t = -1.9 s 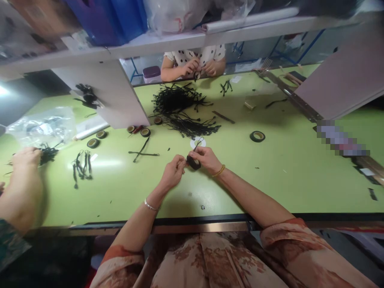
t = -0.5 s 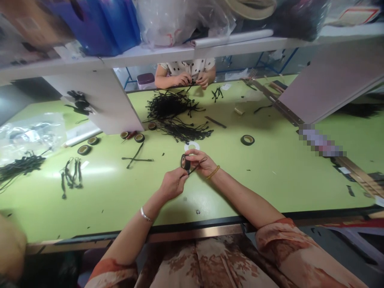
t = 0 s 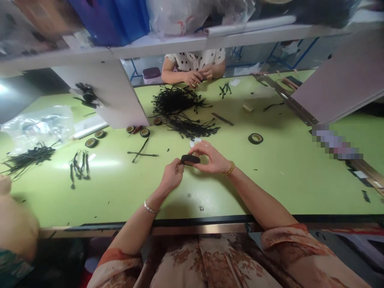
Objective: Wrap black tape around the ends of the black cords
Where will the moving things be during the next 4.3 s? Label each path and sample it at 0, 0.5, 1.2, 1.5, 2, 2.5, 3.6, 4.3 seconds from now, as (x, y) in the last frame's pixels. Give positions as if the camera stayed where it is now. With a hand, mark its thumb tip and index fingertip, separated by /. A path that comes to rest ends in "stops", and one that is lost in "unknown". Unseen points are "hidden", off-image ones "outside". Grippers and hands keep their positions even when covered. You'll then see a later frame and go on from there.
black tape roll: (190, 160) (189, 163) (189, 161) (188, 164) (193, 166) (195, 169) (192, 159) (187, 167)
black cord with looped end: (182, 163) (183, 157) (184, 160) (187, 164) (190, 173) (193, 173) (183, 159) (186, 165)
left hand: (184, 166)/(182, 168) (183, 160)/(179, 165) (180, 164)/(182, 167) (186, 167)/(184, 169) (193, 175)/(189, 177) (195, 178)/(190, 179) (183, 160)/(179, 165) (185, 166)/(184, 171)
right hand: (194, 166)/(190, 157) (191, 168)/(189, 161) (186, 165)/(187, 165) (196, 155)/(185, 156) (203, 161)/(189, 161) (196, 168)/(191, 164) (192, 164)/(192, 155) (193, 148)/(184, 158)

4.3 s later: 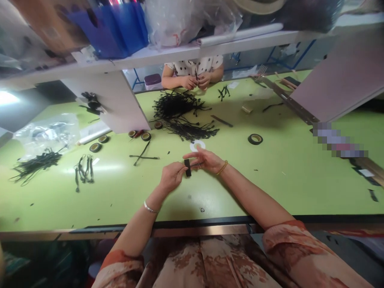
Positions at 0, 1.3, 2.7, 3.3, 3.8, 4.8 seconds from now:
black tape roll: (188, 168) (184, 162) (185, 160) (188, 161) (192, 161) (189, 169)
black cord with looped end: (187, 166) (176, 157) (178, 162) (182, 164) stops
left hand: (186, 168)/(185, 172) (175, 156)/(175, 163) (181, 165)/(179, 166) (185, 167)/(183, 167) (181, 164)/(181, 171) (183, 166)/(183, 165)
right hand: (193, 149)/(185, 159) (189, 169)/(186, 162) (189, 168)/(188, 164) (186, 158)/(186, 159) (191, 153)/(192, 154) (183, 162)/(187, 164)

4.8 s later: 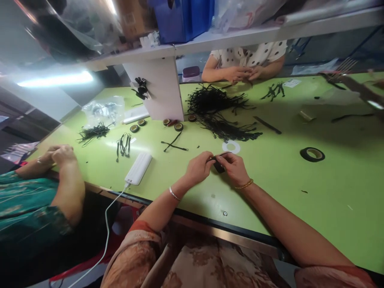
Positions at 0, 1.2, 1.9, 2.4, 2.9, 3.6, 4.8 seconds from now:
black tape roll: (220, 166) (220, 159) (225, 158) (217, 160) (216, 169) (226, 155) (217, 163)
black cord with looped end: (214, 158) (218, 164) (213, 162) (210, 151) (217, 161) (215, 164) (212, 155)
left hand: (213, 162)/(213, 160) (217, 166)/(214, 168) (212, 161)/(210, 166) (211, 152)/(204, 158) (213, 162)/(210, 169) (214, 166)/(210, 172) (209, 157)/(208, 160)
right hand: (216, 157)/(217, 161) (223, 150)/(220, 152) (228, 161)/(228, 149) (221, 170)/(221, 159) (228, 145)/(213, 157) (233, 151)/(234, 146) (220, 156)/(218, 153)

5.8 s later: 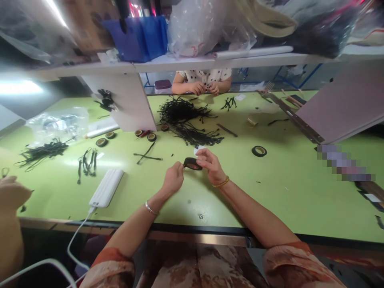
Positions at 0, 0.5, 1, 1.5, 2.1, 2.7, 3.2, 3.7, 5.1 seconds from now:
black tape roll: (193, 164) (189, 168) (193, 164) (191, 162) (189, 166) (190, 166) (196, 161) (189, 164) (190, 178)
black cord with looped end: (183, 167) (183, 165) (189, 171) (184, 166) (186, 167) (186, 168) (191, 172) hidden (186, 170)
left hand: (183, 166)/(182, 173) (184, 164)/(181, 170) (190, 173)/(189, 177) (185, 166)/(181, 174) (187, 165)/(185, 174) (187, 169)/(187, 171) (191, 174)/(188, 177) unknown
right hand: (196, 161)/(198, 156) (193, 158)/(189, 160) (192, 159)/(197, 155) (196, 161)/(200, 157) (189, 168)/(188, 159) (192, 161)/(189, 157) (198, 156)/(203, 152) (192, 160)/(194, 162) (182, 173)/(184, 174)

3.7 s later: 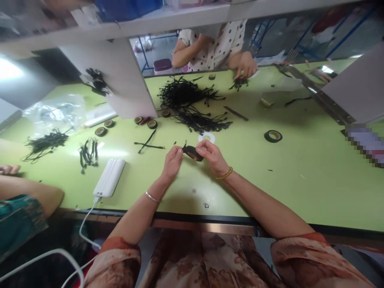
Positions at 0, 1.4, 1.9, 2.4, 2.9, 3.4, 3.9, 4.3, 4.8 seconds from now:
black tape roll: (193, 153) (196, 167) (194, 169) (195, 169) (195, 168) (194, 166) (193, 160) (192, 158) (192, 154)
black cord with looped end: hidden (189, 159) (188, 161) (188, 160) (187, 159) (186, 157) (187, 157) (186, 156) (179, 154)
right hand: (196, 149)/(198, 151) (185, 162)/(187, 164) (184, 162)/(186, 163) (184, 162)/(187, 165) (184, 162)/(186, 162) (185, 160)/(186, 161) (185, 159)/(187, 161) (188, 158)/(187, 159) (189, 156)/(188, 150)

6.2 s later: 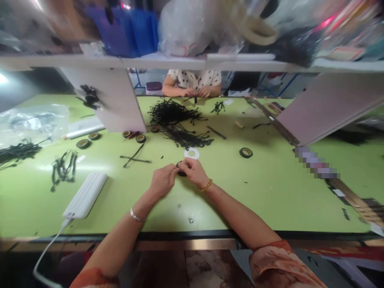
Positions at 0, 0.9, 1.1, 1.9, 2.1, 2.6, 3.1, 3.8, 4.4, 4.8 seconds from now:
left hand: (176, 170)/(174, 176) (173, 166)/(172, 174) (167, 161)/(170, 168) (171, 167)/(173, 171) (171, 164)/(170, 162) (173, 169)/(173, 171) (176, 170)/(175, 171) (171, 166)/(173, 165) (171, 167)/(172, 170) (176, 174)/(177, 174)
right hand: (178, 163)/(183, 169) (183, 159)/(189, 168) (185, 158)/(190, 168) (182, 164)/(190, 171) (184, 163)/(191, 171) (182, 168)/(188, 175) (181, 168)/(188, 176) (183, 165)/(187, 172) (182, 166)/(185, 172) (180, 172)/(184, 179)

